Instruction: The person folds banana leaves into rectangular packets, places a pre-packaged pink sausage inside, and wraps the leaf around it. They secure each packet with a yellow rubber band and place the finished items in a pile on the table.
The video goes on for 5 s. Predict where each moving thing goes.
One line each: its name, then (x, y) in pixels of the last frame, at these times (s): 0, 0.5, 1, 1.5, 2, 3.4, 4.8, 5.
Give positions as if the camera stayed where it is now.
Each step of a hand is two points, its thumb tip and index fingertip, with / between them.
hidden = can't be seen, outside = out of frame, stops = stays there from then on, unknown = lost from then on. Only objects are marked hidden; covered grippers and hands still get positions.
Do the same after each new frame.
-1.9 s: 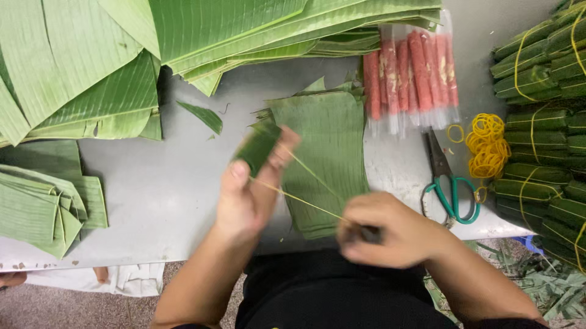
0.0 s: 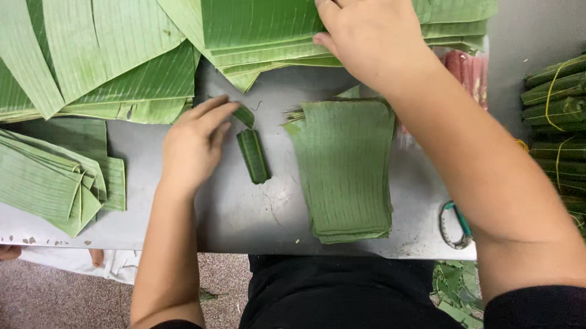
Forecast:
banana leaf sheet: (266, 20) (285, 21) (306, 21) (335, 108) (416, 137) (335, 129) (424, 182) (389, 239)
left hand: (237, 134)/(240, 109) (253, 118)/(218, 79) (214, 259)/(210, 266) (286, 131)/(301, 118) (234, 118)/(263, 115) (327, 169)/(333, 149) (373, 239)/(386, 232) (380, 214)/(396, 217)

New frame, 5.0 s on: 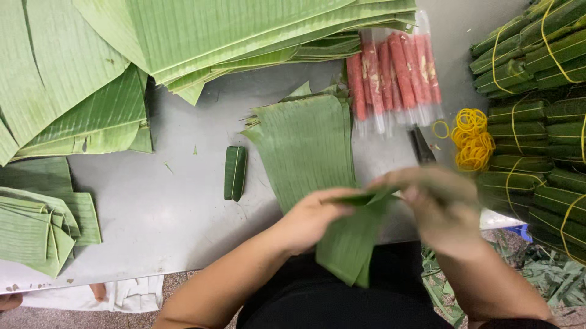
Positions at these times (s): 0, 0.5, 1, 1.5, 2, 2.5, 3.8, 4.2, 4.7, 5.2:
wrapped banana leaf packet: hidden hidden hidden hidden hidden hidden (304, 137) (307, 182) (309, 176) (315, 176)
banana leaf sheet: (357, 228) (330, 230) (305, 176) (316, 160) (316, 160) (320, 158) hidden hidden hidden hidden
pink sausage in plastic: hidden hidden (411, 56) (310, 181) (316, 185) hidden hidden hidden hidden hidden
left hand: (348, 205)/(366, 205) (343, 208)/(352, 206) (308, 196)/(320, 177) (304, 189)/(303, 174) (294, 185)/(286, 192) (316, 184)/(311, 168) (311, 224)/(314, 200) (310, 223)/(314, 202) (312, 180)/(307, 165) (314, 193)/(309, 172)
right hand: (397, 204)/(384, 183) (338, 223)/(340, 195) (368, 96)/(393, 91) (344, 186)/(336, 177) (338, 186)/(350, 187) (330, 187)/(324, 170) (322, 152)/(311, 129) (326, 201)/(317, 175) (326, 189)/(323, 165) (326, 193)/(321, 167)

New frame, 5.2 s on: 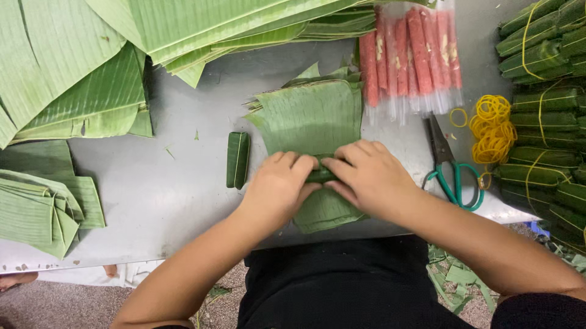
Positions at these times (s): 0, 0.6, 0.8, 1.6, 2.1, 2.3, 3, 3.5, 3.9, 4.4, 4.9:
wrapped banana leaf packet: (320, 171) (315, 152) (311, 136) (316, 180) (313, 181) (331, 193) (335, 223) (341, 204) (368, 213) (358, 202) (327, 193)
yellow rubber band: (459, 117) (459, 117) (459, 117) (459, 117) (459, 117) (459, 117) (459, 117) (459, 117) (459, 117) (462, 116) (353, 176)
left hand: (318, 188)/(314, 166) (313, 163)/(310, 147) (308, 148)/(306, 128) (326, 202)/(322, 161) (328, 190)/(318, 158) (325, 233)/(315, 146) (312, 224)/(346, 182) (336, 239)/(329, 165) (355, 239)/(365, 177) (361, 242)/(340, 158) (323, 247)/(337, 154)
right hand: (331, 188)/(326, 162) (326, 165)/(321, 141) (332, 156)/(316, 135) (340, 181)/(319, 128) (327, 224)/(307, 181) (339, 234)/(327, 173) (322, 228)/(316, 212) (355, 185)/(346, 166) (373, 180)/(364, 175) (459, 124)/(465, 124) (364, 170)/(362, 177)

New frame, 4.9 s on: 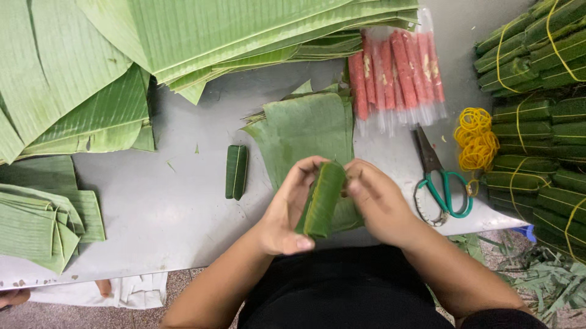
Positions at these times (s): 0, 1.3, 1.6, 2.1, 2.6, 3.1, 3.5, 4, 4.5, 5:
wrapped banana leaf packet: (322, 200) (304, 204) (306, 205) (242, 231) (193, 148) hidden hidden hidden hidden (141, 163)
yellow rubber band: (346, 183) (333, 198) (300, 205) hidden hidden hidden hidden hidden hidden hidden
banana leaf sheet: hidden (249, 30) (249, 30) (249, 30) (233, 32) (221, 99) (242, 100) (190, 115) (192, 111) (260, 130)
left hand: (320, 252)/(330, 162) (337, 227)/(285, 169) (333, 242)/(303, 158) (270, 252)/(256, 174) (233, 174)/(207, 139) (174, 146)/(179, 125) (195, 149)/(198, 133) (182, 161)/(179, 140) (205, 155)/(214, 145) (280, 180)/(287, 169)
right hand: (357, 178)/(355, 184) (329, 215)/(311, 188) (326, 228)/(307, 190) (296, 173)/(293, 174) (261, 34)/(252, 13) (304, 102)/(309, 69) (340, 69)/(351, 38) (473, 55)/(461, 43) unknown

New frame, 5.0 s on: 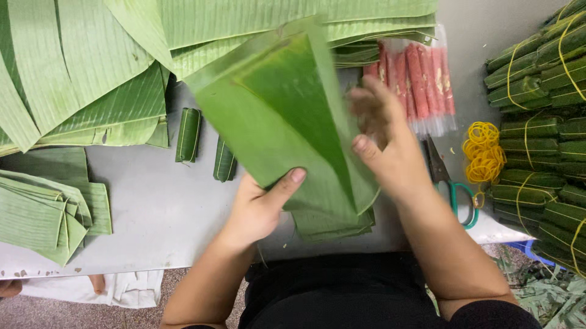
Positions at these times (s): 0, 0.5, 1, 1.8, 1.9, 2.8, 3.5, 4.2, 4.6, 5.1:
banana leaf sheet: (279, 123) (214, 111) (390, 125) (376, 126) (364, 126) (316, 140) stops
pale split banana leaf: (66, 57) (66, 57) (66, 57) (66, 57) (66, 57) (63, 60) (75, 56) (158, 118) (239, 113) (204, 125)
left hand: (297, 172)/(304, 163) (237, 132)/(245, 124) (321, 194)/(321, 168) (242, 286)/(231, 265) (248, 270)/(235, 258) outside (73, 72)/(32, 65) (198, 172)/(196, 128) (219, 136)/(227, 118) (254, 176)/(267, 126)
right hand: (351, 148)/(360, 102) (381, 183)/(361, 172) (370, 153)/(371, 131) (351, 150)/(348, 144) (345, 152)/(347, 140) (302, 196)/(299, 184) (299, 205)/(297, 192) (283, 195)/(245, 179) (346, 137)/(328, 109) (293, 172)/(293, 154)

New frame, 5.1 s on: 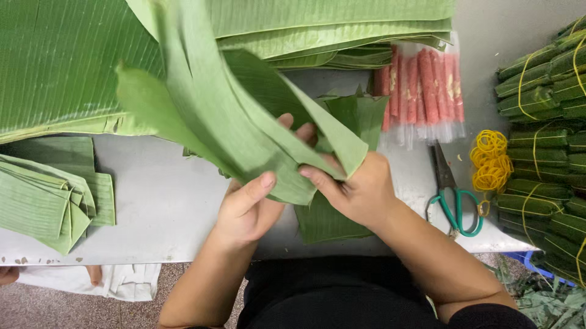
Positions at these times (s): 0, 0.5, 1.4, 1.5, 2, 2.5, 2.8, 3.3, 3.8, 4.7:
banana leaf sheet: (334, 215) (334, 215) (334, 215) (334, 215) (334, 215) (334, 215) (334, 215) (342, 162) (340, 113) (340, 113)
pale split banana leaf: (233, 123) (140, 133) (107, 173) (87, 179) (279, 132) (349, 156) (357, 232) (286, 183) (333, 165) (335, 165)
torn pale banana leaf piece: hidden (535, 82) (526, 33) (408, 23) (336, 30) stops
pink sausage in plastic: hidden hidden hidden hidden hidden hidden hidden hidden (434, 83) (323, 185)
left hand: (270, 176)/(284, 127) (166, 126)/(184, 101) (154, 179)/(118, 139) (175, 200)/(149, 160) (296, 182)/(318, 175) (346, 210)/(350, 197) (322, 180)/(341, 178) (274, 182)/(277, 162) (339, 224)/(349, 186) (303, 182)/(310, 180)
right hand: (305, 174)/(307, 157) (431, 162)/(406, 161) (466, 75)/(426, 84) (371, 41)/(353, 50) (405, 110)/(384, 103) (365, 177)/(370, 141) (348, 237)/(326, 217) (355, 163)/(367, 132) (420, 110)/(426, 101) (358, 195)/(355, 199)

